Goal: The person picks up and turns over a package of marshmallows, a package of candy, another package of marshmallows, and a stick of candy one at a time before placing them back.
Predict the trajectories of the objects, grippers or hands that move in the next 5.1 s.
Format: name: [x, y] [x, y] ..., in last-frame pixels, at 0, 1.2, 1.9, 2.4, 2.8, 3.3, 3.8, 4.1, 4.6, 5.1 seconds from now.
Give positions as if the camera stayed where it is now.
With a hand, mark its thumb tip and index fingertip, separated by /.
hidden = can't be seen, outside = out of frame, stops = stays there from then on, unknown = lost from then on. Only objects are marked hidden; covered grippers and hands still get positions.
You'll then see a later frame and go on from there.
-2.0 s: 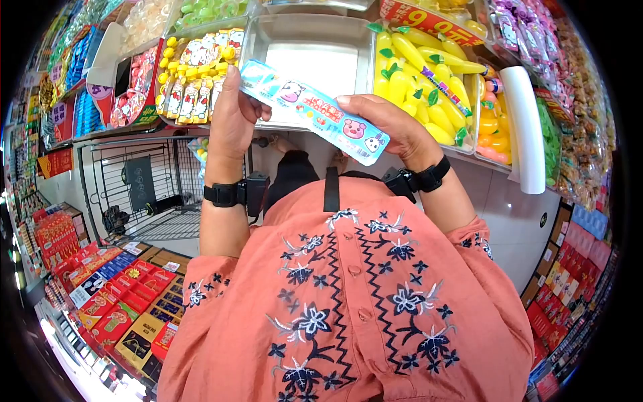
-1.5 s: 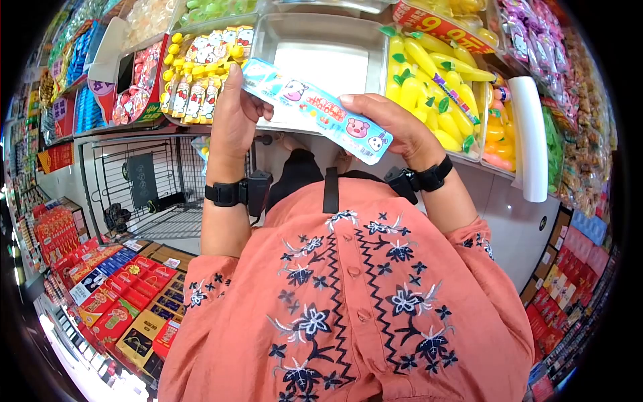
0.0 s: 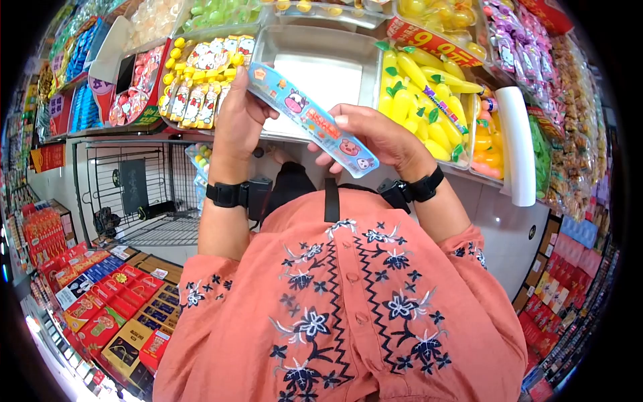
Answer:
blue strip pack of pastel marshmallows: [312, 119] [313, 112] [315, 117] [305, 104] [300, 95] [271, 120] [286, 89] [297, 84] [315, 92] [312, 93]
blue strip pack of pastel marshmallows: hidden hidden hidden hidden hidden hidden [202, 177] [207, 171] [207, 176] [162, 176]
left hand: [237, 68]/[269, 69] [254, 82]/[273, 71] [252, 93]/[269, 83] [242, 97]/[253, 86] [246, 87]/[254, 76] [233, 96]/[247, 86] [194, 166]/[196, 170] [215, 169]/[204, 178] [213, 175]/[205, 182] [158, 181]/[168, 168]
right hand: [339, 117]/[319, 123] [353, 115]/[339, 115] [354, 116]/[341, 115] [359, 99]/[344, 99] [346, 102]/[340, 94] [280, 117]/[282, 112] [284, 80]/[286, 86] [293, 75]/[299, 80] [307, 90]/[322, 83] [309, 87]/[323, 77]

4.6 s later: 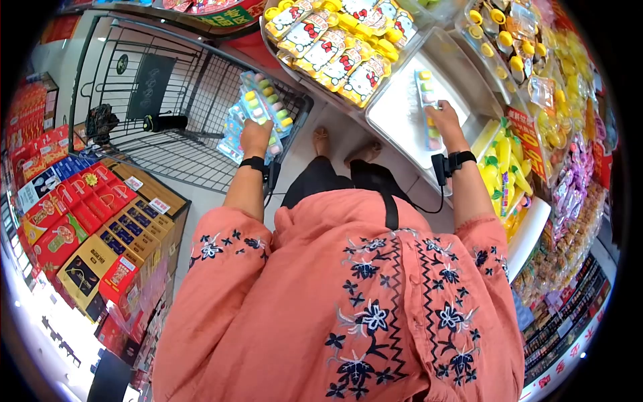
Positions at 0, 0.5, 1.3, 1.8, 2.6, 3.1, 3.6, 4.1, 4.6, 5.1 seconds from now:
blue strip pack of pastel marshmallows: [260, 119] [227, 110] [314, 113] [319, 113] [305, 94] [311, 92] [317, 107] [325, 111] [319, 115] [315, 113]
left hand: [270, 122]/[252, 123] [219, 115]/[238, 101] [292, 102]/[351, 108] [301, 107]/[353, 109] [301, 94]/[324, 62] [292, 90]/[318, 65] [298, 115]/[328, 82] [306, 128]/[335, 96] [301, 133]/[330, 98] [302, 138]/[329, 96]
right hand: [426, 106]/[435, 104] [429, 105]/[441, 102] [376, 82]/[358, 78] [367, 70]/[360, 82] [360, 85]/[348, 83] [375, 106]/[363, 101] [391, 107]/[377, 100] [400, 99]/[383, 96] [394, 101]/[378, 98] [392, 90]/[376, 92]

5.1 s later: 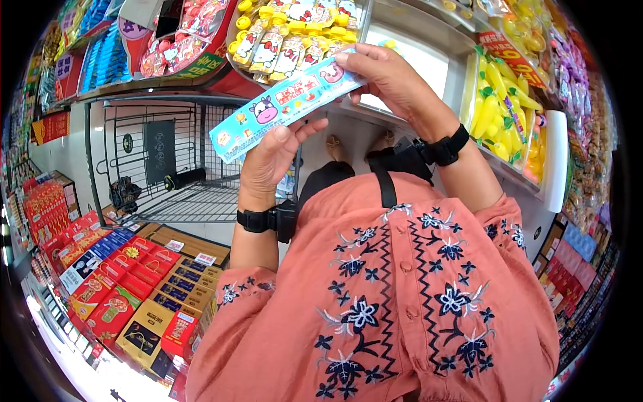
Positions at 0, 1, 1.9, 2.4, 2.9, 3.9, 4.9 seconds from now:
blue strip pack of pastel marshmallows: [389, 45] [389, 45] [389, 45] [389, 45] [389, 45] [389, 45] [455, 75]
blue strip pack of pastel marshmallows: [287, 104] [288, 106] [288, 96] [289, 89] [312, 66] [430, 60] [405, 63]
left hand: [282, 125]/[296, 88] [297, 139]/[302, 94] [265, 106]/[288, 84] [250, 83]/[287, 73] [284, 48]/[314, 49] [439, 50]/[433, 55] [410, 52]/[404, 55]
right hand: [340, 55]/[333, 66] [331, 45]/[324, 57] [345, 68]/[342, 77] [344, 92]/[346, 96] [360, 93]/[354, 100] [444, 74]/[432, 69] [442, 77]/[434, 75]

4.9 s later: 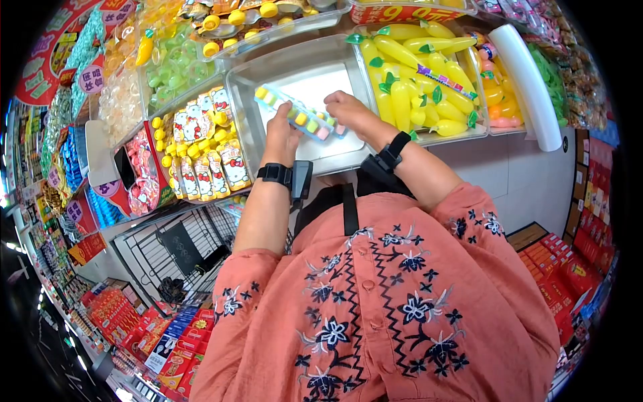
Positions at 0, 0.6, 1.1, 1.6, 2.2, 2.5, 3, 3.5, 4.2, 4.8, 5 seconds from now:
blue strip pack of pastel marshmallows: [315, 116] [304, 117] [303, 117] [308, 120] [306, 104] [311, 100] [296, 90] [288, 81] stops
blue strip pack of pastel marshmallows: [293, 113] [298, 117] [300, 118] [298, 118] [319, 103] [320, 100] [299, 86] [290, 77] [294, 76] [289, 75] [289, 75]
left hand: [288, 103]/[292, 102] [293, 106]/[298, 105] [291, 106]/[301, 107] [291, 109]/[299, 109] [283, 101]/[280, 91] [293, 116]/[295, 110] [275, 105]/[263, 99] [281, 113]/[272, 111] [269, 92]/[276, 93] [264, 88]/[270, 90] [265, 87]/[271, 90]
right hand: [327, 107]/[324, 104] [310, 109]/[320, 112] [302, 110]/[320, 108] [294, 111]/[311, 109] [309, 85]/[305, 91] [315, 77]/[310, 84] [294, 78]/[294, 75] [290, 67]/[287, 84] [317, 68]/[329, 73] [322, 71]/[327, 69] [324, 73]/[327, 72]

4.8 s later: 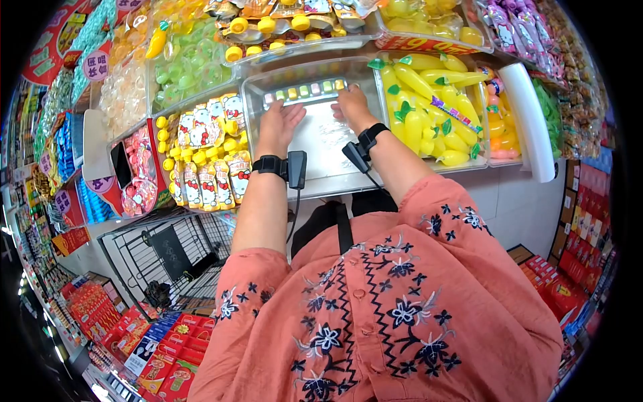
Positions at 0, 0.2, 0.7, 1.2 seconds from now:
left hand: [280, 101]/[283, 102] [281, 100]/[284, 103] [284, 110]/[290, 108] [255, 165]/[266, 159]
right hand: [338, 90]/[342, 88] [340, 93]/[342, 91] [342, 125]/[343, 118] [329, 135]/[328, 132]

